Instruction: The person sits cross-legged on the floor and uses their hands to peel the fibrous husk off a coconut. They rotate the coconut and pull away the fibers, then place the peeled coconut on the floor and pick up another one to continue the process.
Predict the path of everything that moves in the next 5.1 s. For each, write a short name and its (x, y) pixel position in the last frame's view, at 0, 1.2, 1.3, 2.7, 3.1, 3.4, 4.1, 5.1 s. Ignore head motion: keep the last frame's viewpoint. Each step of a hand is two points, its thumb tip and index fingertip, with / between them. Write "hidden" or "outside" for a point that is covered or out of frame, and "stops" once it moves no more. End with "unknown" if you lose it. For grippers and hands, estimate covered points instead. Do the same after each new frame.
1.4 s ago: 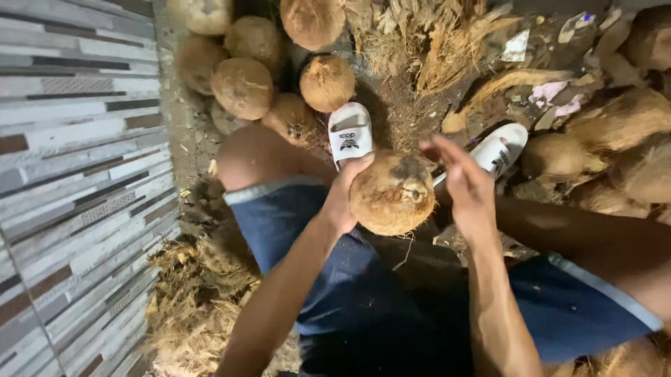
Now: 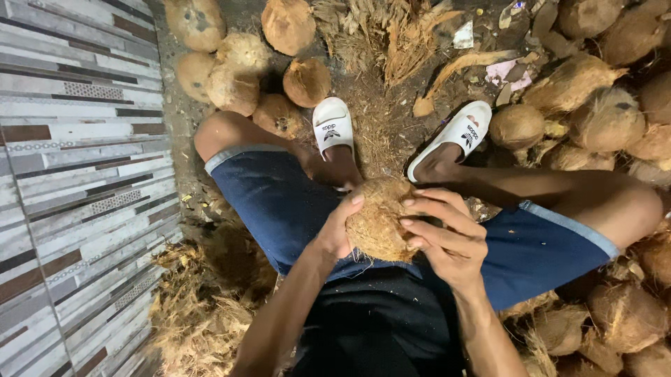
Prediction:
round peeled coconut with a dark patch: (382, 219) (388, 216) (389, 219) (395, 236) (374, 202) (370, 196) (367, 206) (426, 209)
left hand: (361, 193)/(376, 190) (374, 199)/(390, 194) (376, 193)/(391, 192) (381, 205)/(403, 199) (370, 186)/(392, 192) (363, 183)/(388, 186) (351, 182)/(383, 178) (382, 207)/(398, 163)
right hand: (402, 248)/(404, 231) (416, 253)/(415, 233) (414, 247)/(414, 243) (464, 188)/(456, 192) (466, 184)/(466, 171) (441, 199)/(435, 178) (463, 187)/(456, 194) (465, 165)/(433, 169)

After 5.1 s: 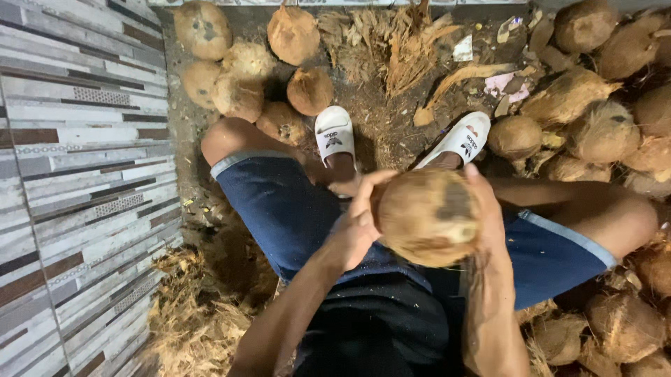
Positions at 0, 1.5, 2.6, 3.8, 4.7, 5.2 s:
round peeled coconut with a dark patch: (428, 217) (376, 202) (371, 203) (365, 193) (356, 199) (330, 190)
left hand: (385, 213)/(400, 172) (341, 180)/(371, 175) (333, 179)/(366, 168) (320, 173)/(360, 162) (322, 170)/(352, 161) (314, 160)/(344, 155)
right hand: (466, 174)/(434, 178) (459, 205)/(458, 216) (415, 198)/(424, 224) (371, 242)/(364, 236) (404, 186)/(413, 215) (422, 200)/(412, 222)

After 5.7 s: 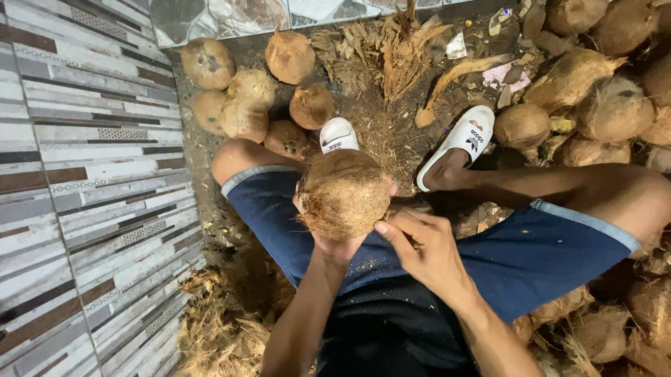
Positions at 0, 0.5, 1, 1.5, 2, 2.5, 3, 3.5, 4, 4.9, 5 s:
round peeled coconut with a dark patch: (343, 194) (353, 199) (349, 199) (341, 197) (337, 198) (313, 170) (336, 167) (362, 200) (353, 171) (395, 203) (402, 205)
left hand: (316, 179)/(346, 170) (310, 185)/(340, 175) (309, 189)/(339, 179) (318, 183)/(360, 169) (316, 186)/(359, 172) (271, 192)/(307, 147) (304, 166)/(316, 159) (324, 190)/(349, 183) (320, 160)/(347, 154) (376, 177)/(376, 156) (373, 197)/(369, 165)
right hand: (378, 230)/(383, 240) (421, 213)/(414, 232) (425, 210)/(427, 231) (391, 222)/(395, 236) (429, 188)/(425, 210) (471, 132)/(463, 151) (428, 120)/(425, 129) (382, 22)/(390, 16) (383, 33)/(407, 7) (399, 235)/(417, 175) (404, 249)/(441, 176)

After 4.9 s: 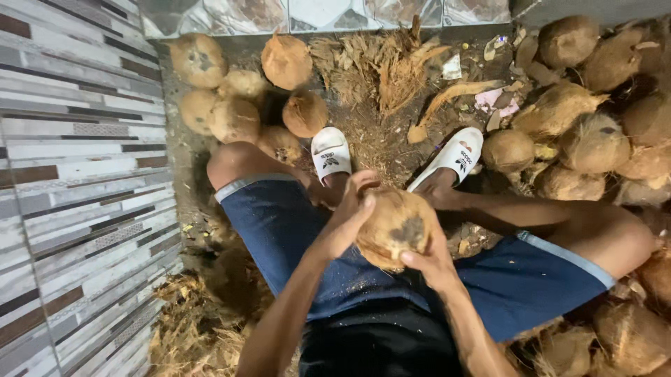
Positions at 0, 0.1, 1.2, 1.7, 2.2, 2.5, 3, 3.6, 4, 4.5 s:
round peeled coconut with a dark patch: (393, 227) (401, 232) (388, 253) (386, 264) (383, 257) (387, 259) (386, 259) (382, 255) (389, 223) (422, 206)
left hand: (379, 203)/(376, 178) (376, 225)/(370, 187) (388, 248)/(394, 209) (375, 268)/(394, 223) (375, 258)/(391, 220) (382, 258)/(394, 215) (379, 263)/(391, 216) (366, 239)/(390, 212) (351, 189)/(377, 198) (370, 204)/(375, 221)
right hand: (395, 259)/(414, 198) (400, 274)/(439, 202) (430, 226)/(420, 236) (495, 203)/(480, 212) (422, 247)/(418, 226) (434, 211)/(427, 221) (412, 232)/(409, 224) (477, 188)/(464, 215) (405, 298)/(423, 184) (478, 212)/(440, 204)

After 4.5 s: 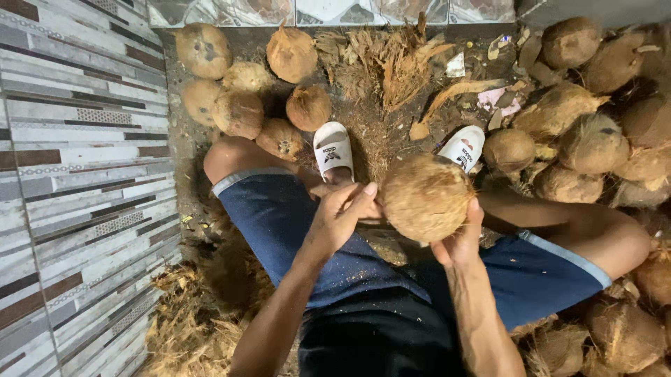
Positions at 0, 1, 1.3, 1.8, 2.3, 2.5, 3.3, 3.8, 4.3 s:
round peeled coconut with a dark patch: (425, 198) (301, 107) (261, 89) (239, 38) (245, 43) stops
left hand: (374, 193)/(378, 211) (303, 133)/(276, 73) (263, 97)/(242, 50) (245, 49)/(232, 8) (255, 52)/(246, 12) (239, 46)/(246, 19) (225, 96)/(217, 97) (248, 255)/(245, 236) (207, 109)/(193, 96)
right hand: (480, 204)/(442, 197) (298, 94)/(314, 87) (262, 81)/(280, 88) (210, 34)/(243, 43) (230, 51)/(259, 33) (238, 53)/(255, 35) (358, 176)/(360, 174) (383, 202)/(379, 193) (410, 199)/(405, 193)

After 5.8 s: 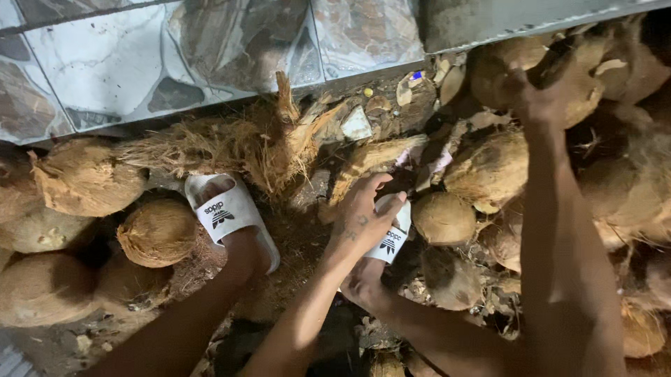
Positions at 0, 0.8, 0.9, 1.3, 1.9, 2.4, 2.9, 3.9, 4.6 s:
brown coconut with a pointed husk tuft: (507, 71) (468, 114) (460, 123) (447, 123) (450, 136) (450, 170) outside outside outside
left hand: (404, 198)/(387, 182) (410, 202)/(395, 176) (426, 202)/(410, 168) (424, 179)/(413, 138) (440, 182)/(425, 133) (390, 232)/(369, 196) outside/(299, 316) outside outside
right hand: (498, 70)/(556, 52) (442, 143)/(477, 139) (445, 142)/(492, 140) (447, 123)/(467, 124) (420, 141)/(473, 125) (460, 171)/(482, 185) outside/(375, 323) outside outside

